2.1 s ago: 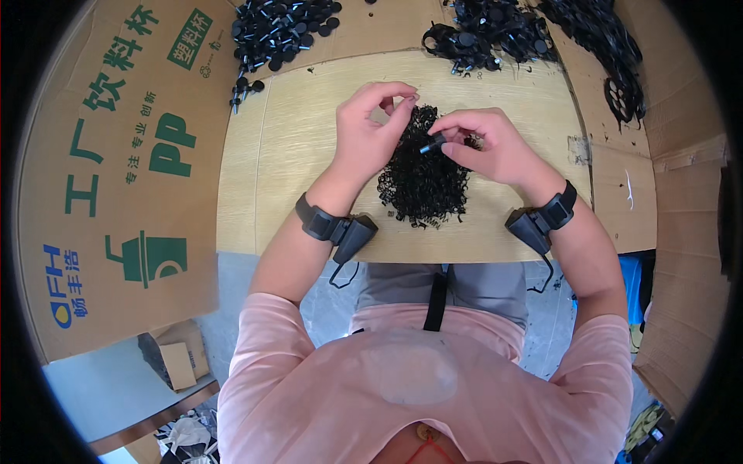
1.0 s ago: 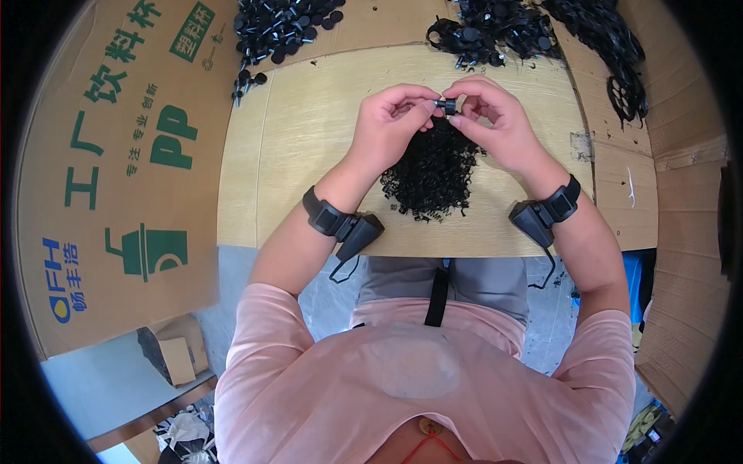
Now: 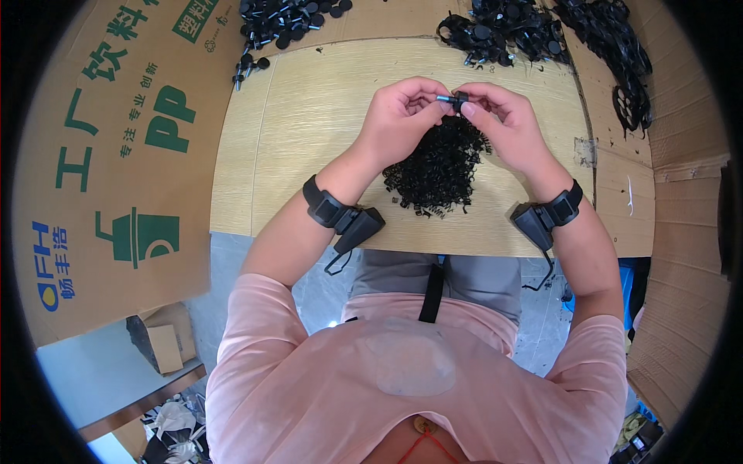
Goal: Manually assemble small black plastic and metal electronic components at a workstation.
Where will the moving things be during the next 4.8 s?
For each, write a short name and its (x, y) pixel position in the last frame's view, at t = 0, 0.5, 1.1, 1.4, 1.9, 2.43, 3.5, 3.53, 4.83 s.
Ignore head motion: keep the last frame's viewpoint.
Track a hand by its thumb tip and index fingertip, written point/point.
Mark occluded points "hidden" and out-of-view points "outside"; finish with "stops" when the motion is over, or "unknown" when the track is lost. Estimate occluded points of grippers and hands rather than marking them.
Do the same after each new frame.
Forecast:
black knob with metal stud: (456, 101) (457, 102) (457, 102) (458, 107) (476, 94) (483, 96) (469, 109) (469, 109) (513, 74)
left hand: (445, 105)/(449, 97) (445, 102)/(448, 98) (447, 112)/(447, 102) (438, 111)/(443, 105) (342, 46)/(343, 45) (232, 73)/(235, 69) (455, 112)/(458, 100) (455, 112)/(458, 101) (429, 89)/(431, 91)
right hand: (463, 109)/(456, 93) (463, 109)/(456, 91) (462, 115)/(456, 90) (456, 124)/(454, 98) (470, 105)/(479, 89) (475, 105)/(480, 90) (464, 122)/(468, 98) (464, 122)/(468, 99) (525, 61)/(505, 74)

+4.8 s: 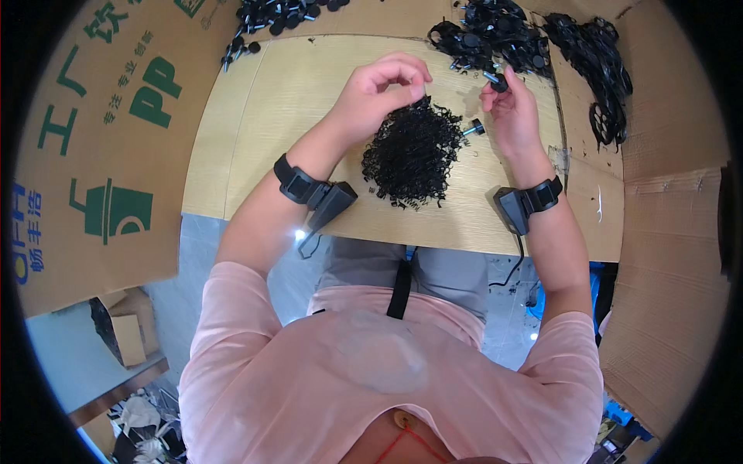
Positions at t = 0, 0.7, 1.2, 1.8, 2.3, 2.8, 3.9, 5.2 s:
black knob with metal stud: (497, 81) (444, 106) (439, 91) (415, 71) (437, 86) (435, 99) hidden hidden
black knob with metal stud: (475, 128) (475, 128) (475, 128) (476, 115) (455, 93) (448, 101) hidden hidden
left hand: (417, 85)/(418, 88) (431, 103)/(428, 102) (428, 93)/(417, 105) (406, 67)/(401, 88) (427, 92)/(432, 80) (435, 106)/(438, 98) (253, 35)/(254, 31) (423, 81)/(425, 69)
right hand: (509, 70)/(488, 81) (446, 110)/(445, 101) (464, 97)/(458, 86) (477, 129)/(473, 109) (454, 112)/(460, 90) (451, 117)/(458, 95) (458, 102)/(457, 98) (458, 73)/(458, 66)

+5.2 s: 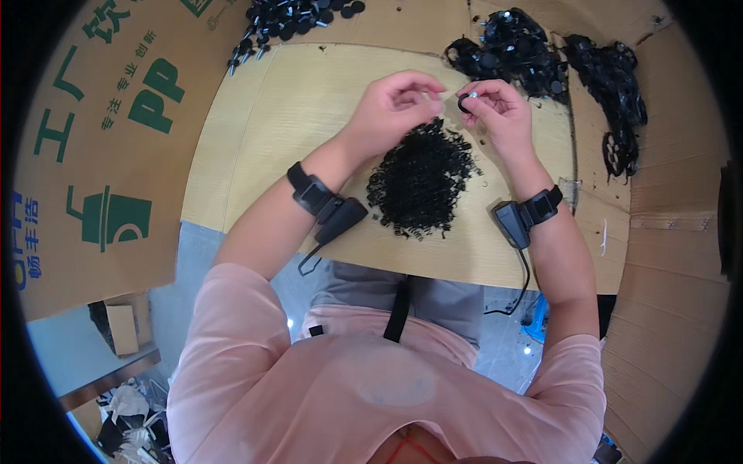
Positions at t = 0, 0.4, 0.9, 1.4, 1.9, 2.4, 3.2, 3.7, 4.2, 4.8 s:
black knob with metal stud: (467, 102) (455, 104) (456, 108) (457, 107) (452, 112) (451, 114) (447, 115) stops
left hand: (434, 103)/(437, 91) (443, 111)/(447, 96) (440, 109)/(445, 98) (437, 109)/(443, 94) (435, 111)/(441, 100) stops
right hand: (472, 96)/(471, 88) (449, 117)/(456, 82) (453, 122)/(459, 92) (456, 121)/(460, 94) (452, 128)/(451, 96) (452, 130)/(451, 99) (449, 130)/(448, 102) (450, 123)/(446, 101) stops

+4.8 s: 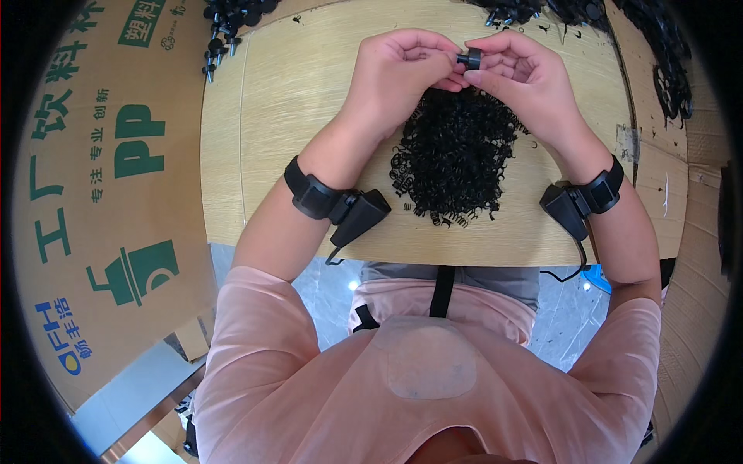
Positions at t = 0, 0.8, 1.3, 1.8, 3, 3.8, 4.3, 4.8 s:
black knob with metal stud: (470, 59) (480, 47) (476, 53) (498, 39) (479, 64) (509, 51) (497, 52) (486, 85)
left hand: (448, 55)/(458, 49) (457, 57)/(464, 38) (465, 63)/(465, 53) (367, 10)/(367, 6) (451, 46)/(454, 40) (199, 13)/outside (491, 65)/(488, 55) (388, 12)/(385, 8)
right hand: (474, 74)/(469, 49) (493, 48)/(479, 52) (490, 52)/(475, 54) (496, 55)/(505, 35) (484, 84)/(487, 54) (511, 65)/(508, 37) (517, 49)/(500, 34) (493, 89)/(474, 80)

